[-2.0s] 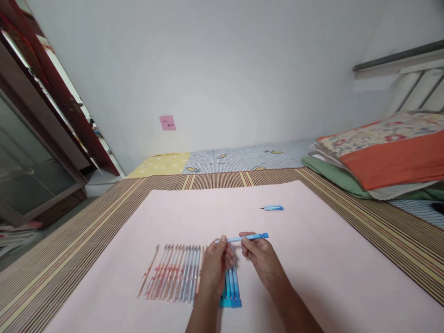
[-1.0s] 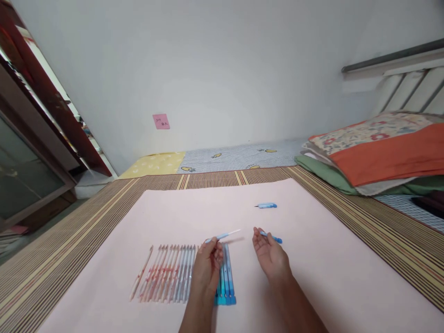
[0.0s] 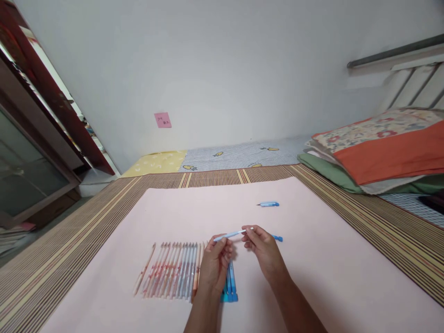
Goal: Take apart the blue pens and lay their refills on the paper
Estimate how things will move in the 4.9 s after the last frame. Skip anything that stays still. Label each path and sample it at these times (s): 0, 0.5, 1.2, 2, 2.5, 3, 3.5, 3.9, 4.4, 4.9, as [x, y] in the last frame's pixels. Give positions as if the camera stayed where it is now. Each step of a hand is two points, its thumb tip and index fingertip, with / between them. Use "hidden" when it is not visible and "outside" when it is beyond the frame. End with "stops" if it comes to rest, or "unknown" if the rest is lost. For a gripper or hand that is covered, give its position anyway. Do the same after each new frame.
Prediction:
light blue pen front section: [224, 237] [220, 235] [229, 236] [267, 208] [270, 206] stops
white pen refill: [238, 232] [250, 227] [236, 243] [240, 242] [240, 241] [241, 242] [242, 242] [239, 242] [257, 224] [268, 210]
right hand: [246, 227]/[242, 229] [262, 221]/[259, 224] [240, 235]/[239, 228] [274, 209]/[269, 209] [278, 208]/[274, 208] [276, 207]/[274, 208] [276, 206]/[272, 206] [249, 238]/[244, 240] [267, 222]/[265, 228] [280, 210]/[277, 213]

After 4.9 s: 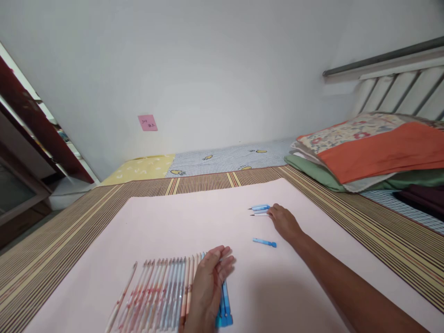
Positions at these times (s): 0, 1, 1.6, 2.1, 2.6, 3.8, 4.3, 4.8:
blue pen barrel with knob end: [265, 242] [265, 242] [267, 234] [266, 215] hidden [268, 215] [267, 217] [239, 240]
left hand: [219, 250]/[222, 249] [220, 250]/[222, 249] [207, 248]/[210, 244] [209, 248]/[212, 245] [209, 249]/[213, 245] [223, 249]/[222, 251] [219, 249]/[215, 246] [219, 246]/[214, 246]
right hand: [273, 213]/[270, 217] [270, 211]/[268, 214] [272, 233]/[268, 236] [271, 214]/[268, 216] [258, 215]/[256, 219] [228, 251]/[223, 251] [271, 217]/[268, 218] [241, 238]/[241, 243]

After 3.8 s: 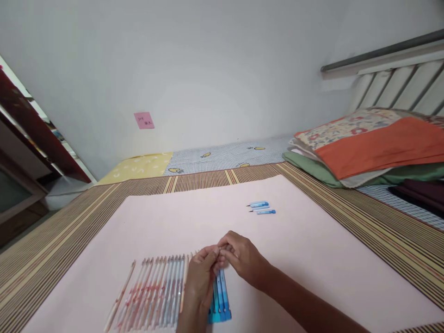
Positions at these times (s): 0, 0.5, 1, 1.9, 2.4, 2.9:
blue pen barrel with knob end: [266, 212] [265, 214] [237, 237] [228, 252] [230, 258] [253, 226]
left hand: [222, 246]/[220, 248] [217, 246]/[213, 243] [217, 244]/[213, 244] [223, 256]/[220, 260] [224, 252]/[221, 261] [218, 244]/[219, 253]
right hand: [226, 248]/[221, 248] [269, 214]/[266, 215] [239, 235]/[239, 239] [231, 250]/[228, 256] [231, 258]/[228, 262] [252, 226]/[251, 229]

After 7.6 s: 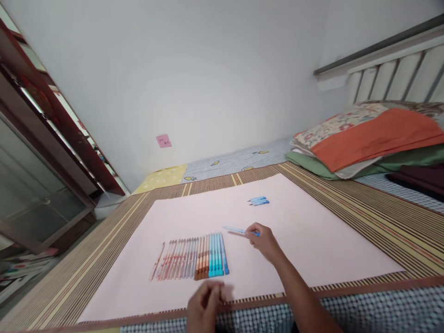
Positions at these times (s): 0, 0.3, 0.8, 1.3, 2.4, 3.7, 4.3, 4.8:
blue pen barrel with knob end: [252, 233] [254, 230] [248, 222] [248, 222] [246, 226] [260, 231] stops
light blue pen front section: [233, 230] [233, 228] [230, 229] [229, 227] [228, 227] [221, 226] [223, 228] [218, 227]
left hand: [218, 282]/[224, 287] [227, 224]/[226, 226] [232, 231]/[231, 228] [228, 225]/[230, 234] [226, 224]/[228, 228] [221, 224]/[222, 231] [225, 225]/[225, 233] [216, 225]/[218, 232]
right hand: [246, 233]/[248, 235] [247, 231]/[249, 231] [242, 223]/[240, 226] [241, 223]/[239, 226] [239, 226]/[237, 228] [252, 226]/[248, 227] [242, 222]/[241, 226] [251, 220]/[251, 223]

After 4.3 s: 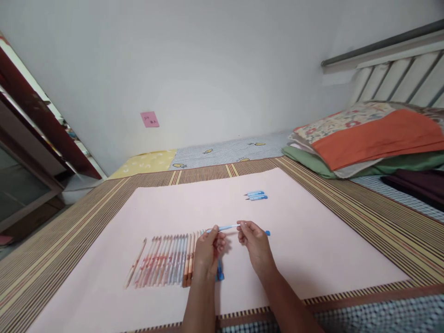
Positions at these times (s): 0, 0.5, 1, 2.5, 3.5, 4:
light blue pen front section: [220, 228] [213, 226] [224, 227] [260, 202] [258, 201] [258, 199]
white pen refill: [234, 225] [238, 222] [223, 229] [228, 228] stops
left hand: [221, 224]/[219, 231] [209, 222]/[211, 230] [221, 223]/[222, 225] [220, 225]/[220, 223] [222, 225]/[223, 223] [229, 224]/[230, 224]
right hand: [240, 221]/[238, 224] [251, 218]/[249, 221] [233, 226]/[232, 228] [268, 202]/[264, 201] [267, 199]/[263, 199] [239, 233]/[236, 235]

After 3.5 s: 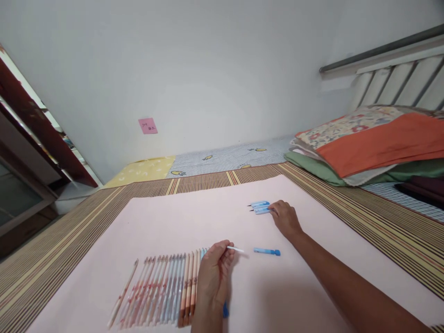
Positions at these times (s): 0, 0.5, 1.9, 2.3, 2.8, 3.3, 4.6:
blue pen barrel with knob end: [267, 252] [267, 252] [267, 252] [267, 252] [265, 249] [267, 226] [265, 215]
white pen refill: [234, 248] [233, 248] [263, 215] stops
right hand: [273, 210]/[269, 210] [246, 254]/[242, 257] [274, 211]/[273, 217] [266, 235]/[265, 237] [270, 249]/[269, 253] [268, 230]/[267, 230] [270, 212]/[267, 215]

